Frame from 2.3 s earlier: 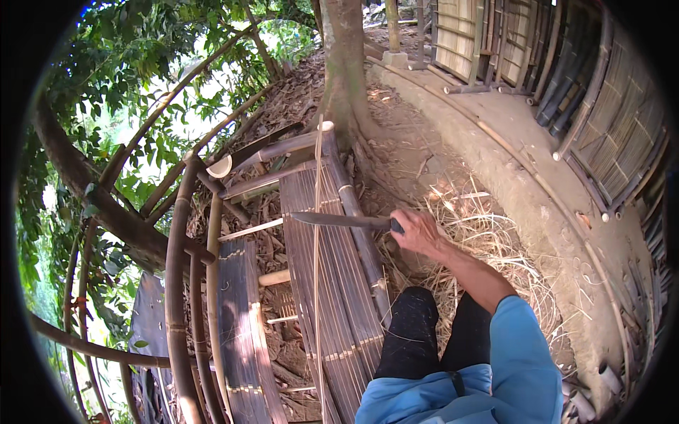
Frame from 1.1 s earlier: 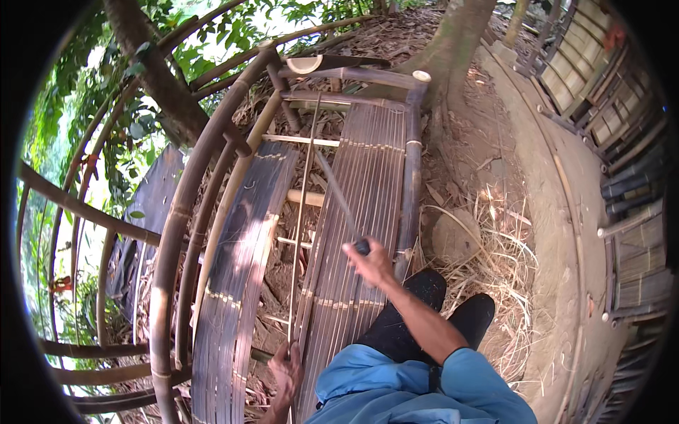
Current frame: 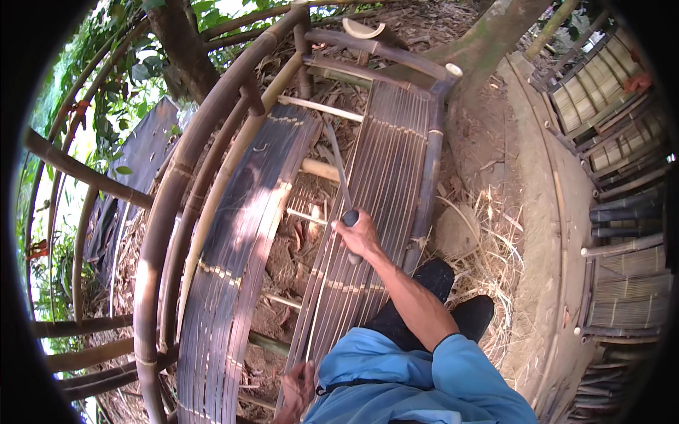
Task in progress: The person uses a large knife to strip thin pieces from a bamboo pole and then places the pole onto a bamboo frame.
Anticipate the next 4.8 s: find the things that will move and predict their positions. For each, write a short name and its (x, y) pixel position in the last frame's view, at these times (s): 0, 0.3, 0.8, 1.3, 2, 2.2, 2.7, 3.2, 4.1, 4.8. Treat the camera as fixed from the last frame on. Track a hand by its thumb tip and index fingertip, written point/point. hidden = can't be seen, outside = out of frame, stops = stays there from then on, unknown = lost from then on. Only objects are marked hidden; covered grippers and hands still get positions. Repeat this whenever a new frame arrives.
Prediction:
large knife with dark handle: (344, 191) (323, 230) (285, 318) (329, 327) (348, 328) stops
long thin bamboo strip: (326, 254) (307, 264) (302, 326) (306, 302) (284, 349) (280, 370) (248, 365) stops
left hand: (310, 364)/(308, 373) (290, 341)/(288, 345) (287, 378)/(264, 373) (284, 375)/(270, 372) (283, 380)/(261, 381) (282, 407)/(260, 419) (278, 414)/outside (280, 412)/(266, 423) (280, 413)/(266, 417) (280, 414)/(273, 418)
right hand: (337, 224)/(346, 219) (338, 252)/(345, 239) (319, 308)/(305, 304) (351, 320)/(347, 308) (314, 303)/(304, 289) (319, 303)/(307, 292) (316, 311)/(307, 291) (315, 311)/(315, 287) stops

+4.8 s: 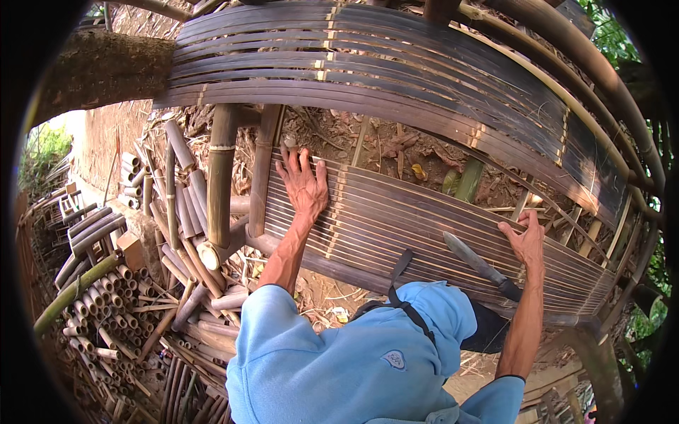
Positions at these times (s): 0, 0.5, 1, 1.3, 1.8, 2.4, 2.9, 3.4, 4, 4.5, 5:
large knife with dark handle: (484, 268) (484, 268) (484, 268) (484, 268) (484, 268) (484, 268) (484, 268) (510, 289) (575, 297) (600, 268) (605, 294)
long thin bamboo strip: (467, 152) (467, 152) (444, 177) (434, 184) (433, 187) (429, 186) (534, 217) (534, 217) (549, 232) (555, 238) (554, 227)
left hand: (319, 163)/(306, 151) (322, 164)/(313, 157) (323, 166)/(289, 147) (323, 164)/(299, 142) (323, 165)/(296, 146) (322, 163)/(307, 146) (332, 163)/(313, 144) (539, 208)/(544, 194) (531, 230)/(521, 220) (526, 232)/(517, 222) (525, 226)/(516, 217)
right hand: (502, 224)/(519, 223) (518, 217)/(530, 215) (505, 211)/(518, 202) (502, 219)/(517, 214) (500, 223)/(516, 220) (520, 216)/(524, 218) (476, 272)/(503, 242) (510, 306)/(512, 300) (589, 288)/(587, 291) (610, 264)/(609, 263) (604, 296)/(602, 281)

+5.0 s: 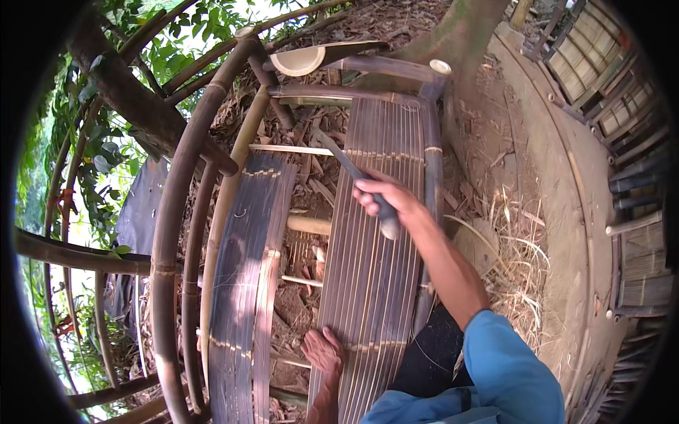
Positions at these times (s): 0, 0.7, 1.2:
large knife with dark handle: (359, 178) (510, 338) (524, 360)
left hand: (326, 328)/(321, 338) (318, 316)/(308, 322) (280, 333)/(270, 325)
right hand: (360, 186)/(352, 171) (497, 353)/(502, 335) (510, 372)/(516, 356)

